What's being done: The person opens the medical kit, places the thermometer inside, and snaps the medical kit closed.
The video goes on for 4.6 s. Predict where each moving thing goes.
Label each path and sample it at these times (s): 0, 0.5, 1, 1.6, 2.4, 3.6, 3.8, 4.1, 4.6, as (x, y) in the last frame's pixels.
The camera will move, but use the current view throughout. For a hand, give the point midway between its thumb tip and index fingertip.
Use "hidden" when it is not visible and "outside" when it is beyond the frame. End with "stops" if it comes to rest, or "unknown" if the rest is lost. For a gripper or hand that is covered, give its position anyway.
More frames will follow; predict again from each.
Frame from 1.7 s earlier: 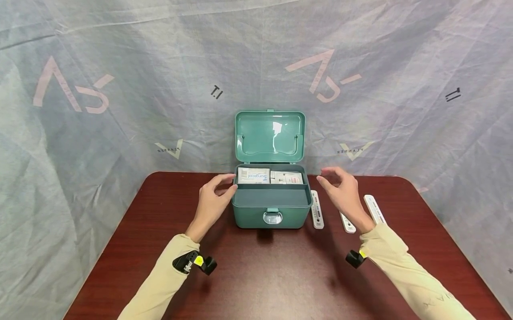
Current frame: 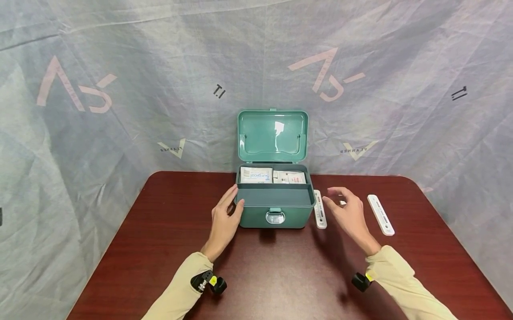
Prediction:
right hand: (328, 194) (328, 203) (327, 208) (327, 213) (322, 218) (325, 220) (328, 220) (330, 218) (333, 214)

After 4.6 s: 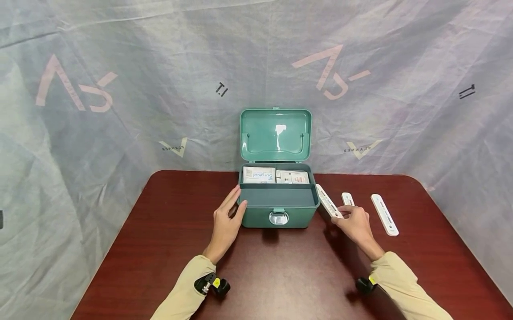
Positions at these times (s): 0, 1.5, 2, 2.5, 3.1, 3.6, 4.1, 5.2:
white thermometer case: (329, 203) (333, 192) (334, 190) (332, 189) (330, 188) (328, 188) (325, 187) (318, 185)
right hand: (337, 215) (346, 206) (346, 203) (345, 202) (343, 202) (341, 201) (338, 200) (332, 197)

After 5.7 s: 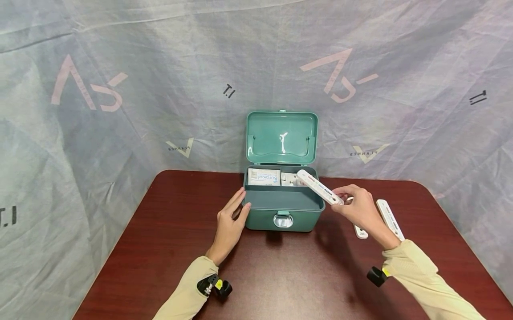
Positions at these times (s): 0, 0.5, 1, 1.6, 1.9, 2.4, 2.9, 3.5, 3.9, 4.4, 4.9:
white thermometer case: (320, 188) (318, 187) (317, 187) (313, 187) (310, 187) (307, 186) (305, 187) (302, 186) (300, 187) (296, 188) (292, 189)
right hand: (334, 201) (333, 200) (332, 199) (328, 199) (327, 198) (325, 196) (322, 196) (319, 195) (317, 194) (313, 193) (310, 193)

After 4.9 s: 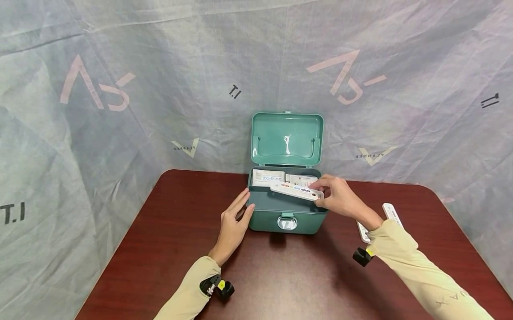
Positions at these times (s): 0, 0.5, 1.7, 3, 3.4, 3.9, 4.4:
white thermometer case: (297, 191) (294, 192) (288, 194) stops
right hand: (315, 195) (312, 195) (306, 196) stops

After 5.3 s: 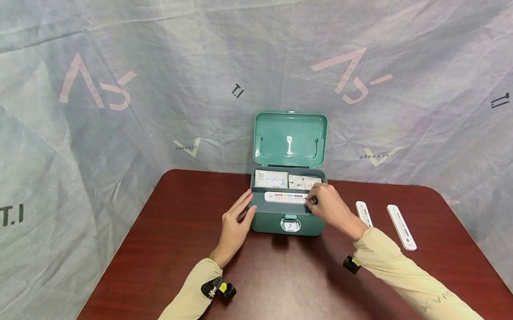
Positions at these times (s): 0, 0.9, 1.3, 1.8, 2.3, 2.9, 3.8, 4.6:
right hand: (308, 201) (308, 197) (312, 196) (317, 195) (325, 197) (331, 200) (341, 203) (347, 204)

